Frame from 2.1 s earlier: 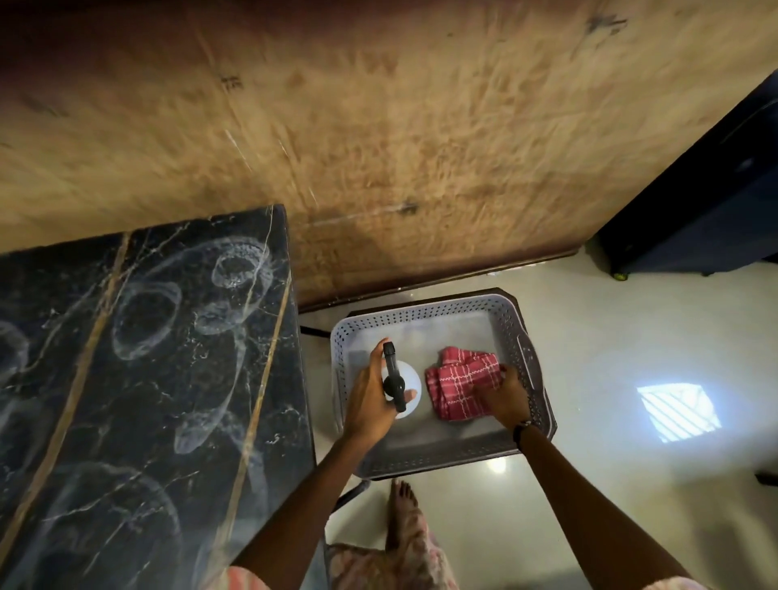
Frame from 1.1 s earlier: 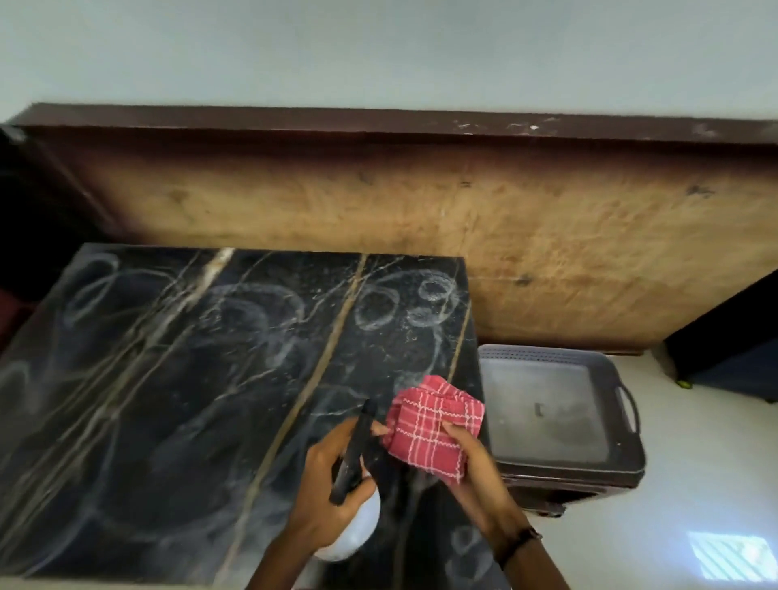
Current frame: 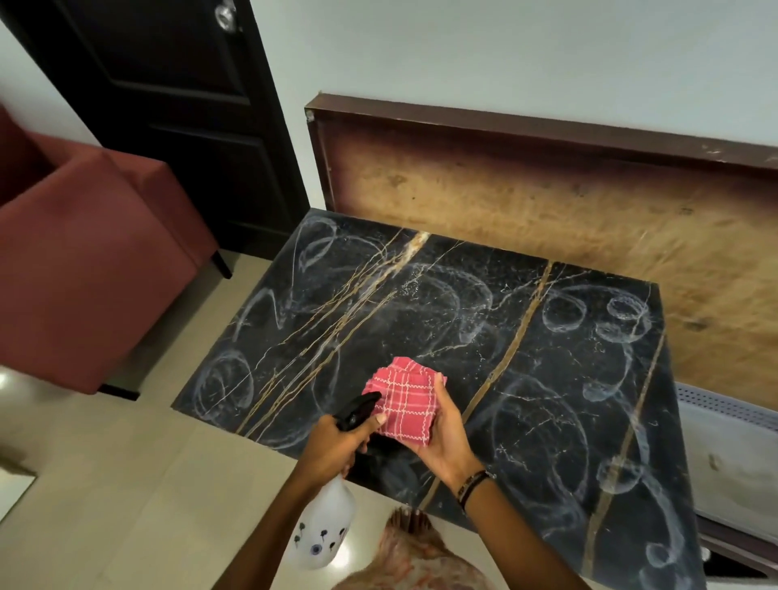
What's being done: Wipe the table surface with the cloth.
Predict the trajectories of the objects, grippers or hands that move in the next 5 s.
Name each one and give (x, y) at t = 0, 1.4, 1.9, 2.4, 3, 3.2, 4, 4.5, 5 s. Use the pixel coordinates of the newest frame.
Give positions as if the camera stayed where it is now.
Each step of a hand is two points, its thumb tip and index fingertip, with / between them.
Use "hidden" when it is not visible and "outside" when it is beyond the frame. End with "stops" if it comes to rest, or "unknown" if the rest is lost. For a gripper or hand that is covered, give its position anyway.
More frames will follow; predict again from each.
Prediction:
white spray bottle with black trigger: (326, 499) (180, 394) (117, 390) (104, 380) (119, 389) (113, 381) (120, 372) (138, 357) (164, 329)
red checkered cloth: (405, 399) (289, 349) (241, 389) (221, 372) (226, 346) (230, 375) (258, 353) (237, 344) (262, 296)
left hand: (383, 418)/(370, 438) (223, 333)/(228, 349) (145, 329)/(150, 311) (137, 321)/(149, 317) (149, 334)/(156, 319) (149, 330)/(149, 324) (152, 317)/(163, 325) (170, 305)/(178, 315) (192, 282)/(203, 289)
right hand: (435, 379)/(402, 380) (294, 331)/(295, 332) (217, 426)/(237, 388) (196, 393)/(213, 367) (201, 365)/(219, 342) (207, 398)/(223, 375) (241, 372)/(254, 346) (217, 366)/(228, 342) (238, 312)/(254, 294)

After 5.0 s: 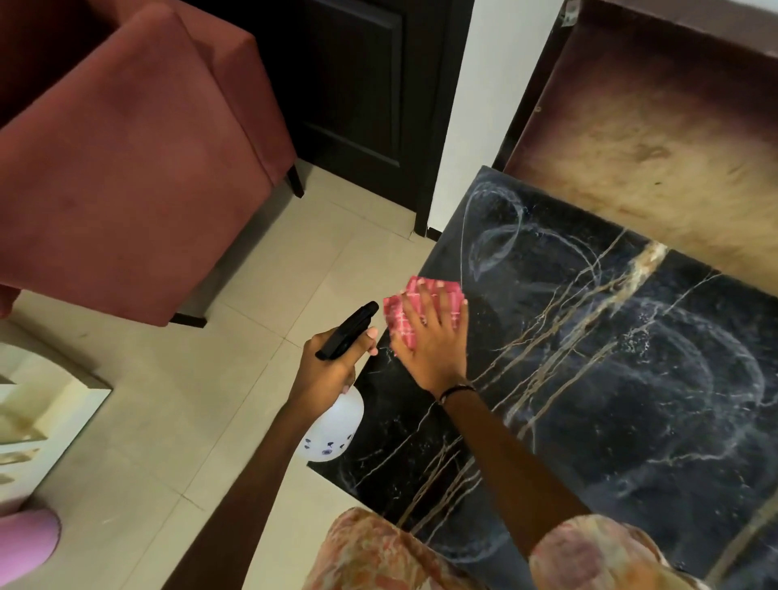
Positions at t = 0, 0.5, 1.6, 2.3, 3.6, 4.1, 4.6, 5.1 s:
white spray bottle with black trigger: (333, 405) (372, 355) (444, 286) (443, 287) (585, 358) (638, 384) (612, 368) (673, 385)
red checkered cloth: (423, 313) (480, 279) (537, 244) (598, 220) (744, 310) (688, 327) (614, 258) outside
left hand: (372, 329)/(378, 331) (406, 287)/(409, 301) (477, 224)/(478, 238) (461, 266)/(473, 245) (616, 338)/(626, 317) (667, 362)/(675, 346) (646, 347)/(635, 343) (704, 368)/(722, 352)
right hand: (392, 336)/(407, 302) (448, 297)/(465, 264) (512, 264)/(524, 230) (567, 224)/(588, 200) (711, 316)/(721, 289) (661, 353)/(665, 314) (584, 284)/(593, 243) (773, 327)/outside

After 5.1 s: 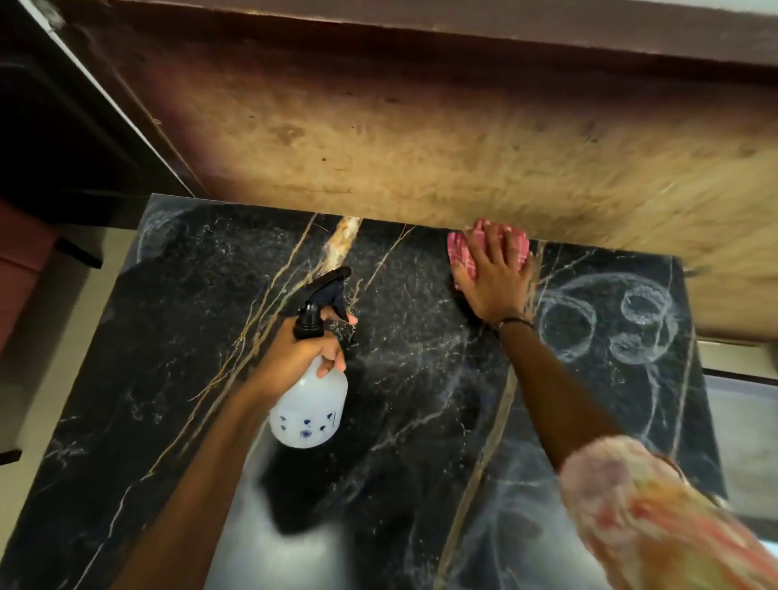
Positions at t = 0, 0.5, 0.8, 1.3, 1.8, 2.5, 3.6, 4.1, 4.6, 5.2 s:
white spray bottle with black trigger: (309, 382) (364, 390) (375, 402) (318, 452) (231, 503) (117, 554) outside outside outside outside
red checkered cloth: (489, 253) (542, 290) (491, 266) (494, 310) (471, 366) (391, 356) (259, 498) outside (138, 588) (294, 490)
left hand: (337, 350)/(359, 323) (393, 360)/(415, 333) (405, 372)/(427, 347) (350, 417)/(372, 384) (263, 461)/(289, 425) (151, 511)/(188, 469) outside/(84, 537) outside outside outside
right hand: (452, 264)/(471, 231) (512, 308)/(524, 274) (458, 286)/(473, 246) (454, 326)/(473, 287) (437, 391)/(452, 347) (355, 379)/(373, 336) (235, 552)/(236, 489) outside outside/(102, 586) (260, 530)/(280, 465)

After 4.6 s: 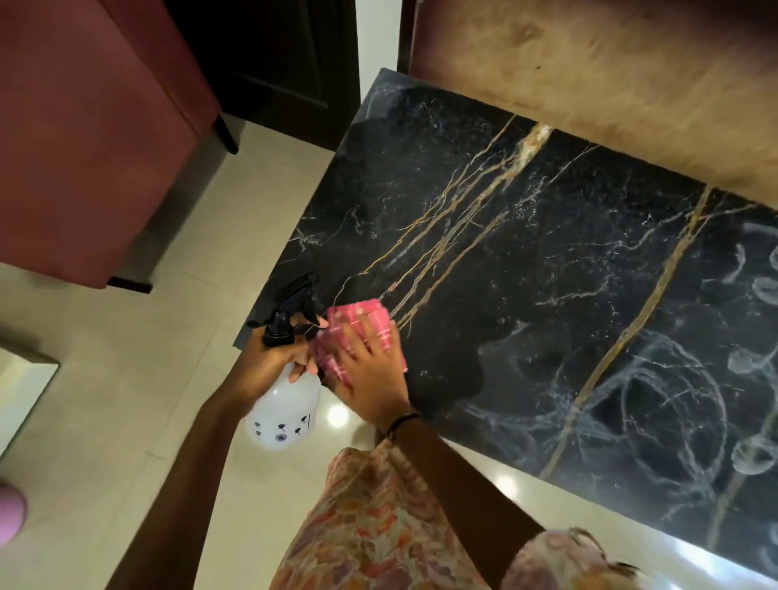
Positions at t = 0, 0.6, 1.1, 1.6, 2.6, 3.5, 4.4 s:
white spray bottle with black trigger: (283, 386) (335, 395) (397, 387) (486, 422) (629, 460) (636, 435) (668, 415)
red checkered cloth: (357, 341) (479, 309) (554, 351) (578, 438) (646, 451) outside (697, 358)
left hand: (308, 353)/(317, 347) (370, 370)/(362, 372) (428, 365)/(445, 352) (507, 394)/(530, 374) (669, 449)/(665, 430) (676, 424)/(682, 409) (683, 393)/(707, 376)
right hand: (332, 371)/(331, 333) (450, 328)/(466, 293) (525, 369)/(538, 333) (565, 475)/(556, 430) (625, 481)/(624, 436) (777, 452)/outside (668, 380)/(674, 339)

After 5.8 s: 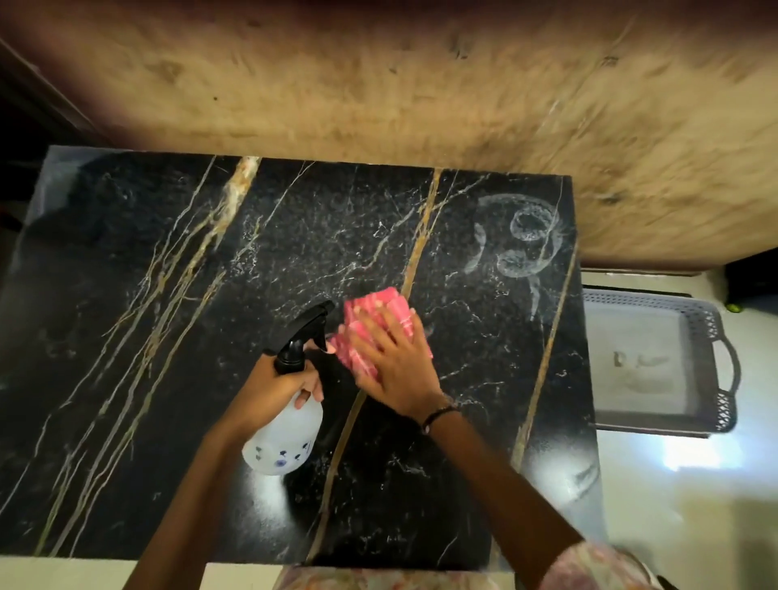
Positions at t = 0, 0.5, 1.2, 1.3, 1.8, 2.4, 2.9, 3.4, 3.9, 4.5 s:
white spray bottle with black trigger: (284, 411) (363, 365) (409, 307) (408, 302) (413, 280) (432, 281) (440, 280) (441, 280) (443, 284) (452, 297)
red checkered cloth: (377, 331) (542, 273) (503, 225) (469, 234) (464, 182) (547, 269) (552, 178) (565, 240) (556, 182) (559, 202)
left hand: (313, 380)/(332, 362) (393, 337)/(407, 313) (434, 281)/(450, 261) (435, 278)/(445, 262) (440, 257)/(452, 234) (456, 256)/(471, 236) (463, 257)/(479, 234) (461, 257)/(482, 233) (470, 260)/(472, 259) (473, 273)/(492, 255)
right hand: (355, 367)/(349, 326) (506, 287)/(524, 256) (474, 244)/(483, 213) (446, 260)/(449, 228) (443, 205)/(445, 176) (513, 286)/(532, 255) (521, 182)/(549, 160) (553, 240)/(584, 225) (530, 178)/(559, 158) (517, 208)/(546, 182)

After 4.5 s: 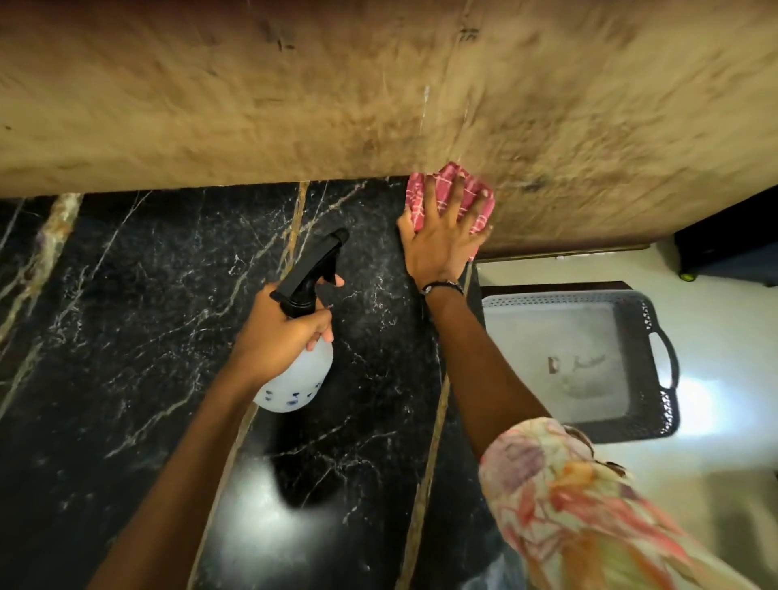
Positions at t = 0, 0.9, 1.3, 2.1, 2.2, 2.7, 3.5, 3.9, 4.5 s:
white spray bottle with black trigger: (297, 348) outside outside outside outside outside outside outside outside
red checkered cloth: (449, 202) (479, 421) (492, 456) outside outside outside outside outside outside
left hand: (324, 312)/(345, 287) (368, 559)/(394, 533) outside outside outside outside outside outside outside
right hand: (401, 215)/(432, 179) (437, 429)/(476, 390) (452, 457)/(496, 419) outside outside outside outside outside outside

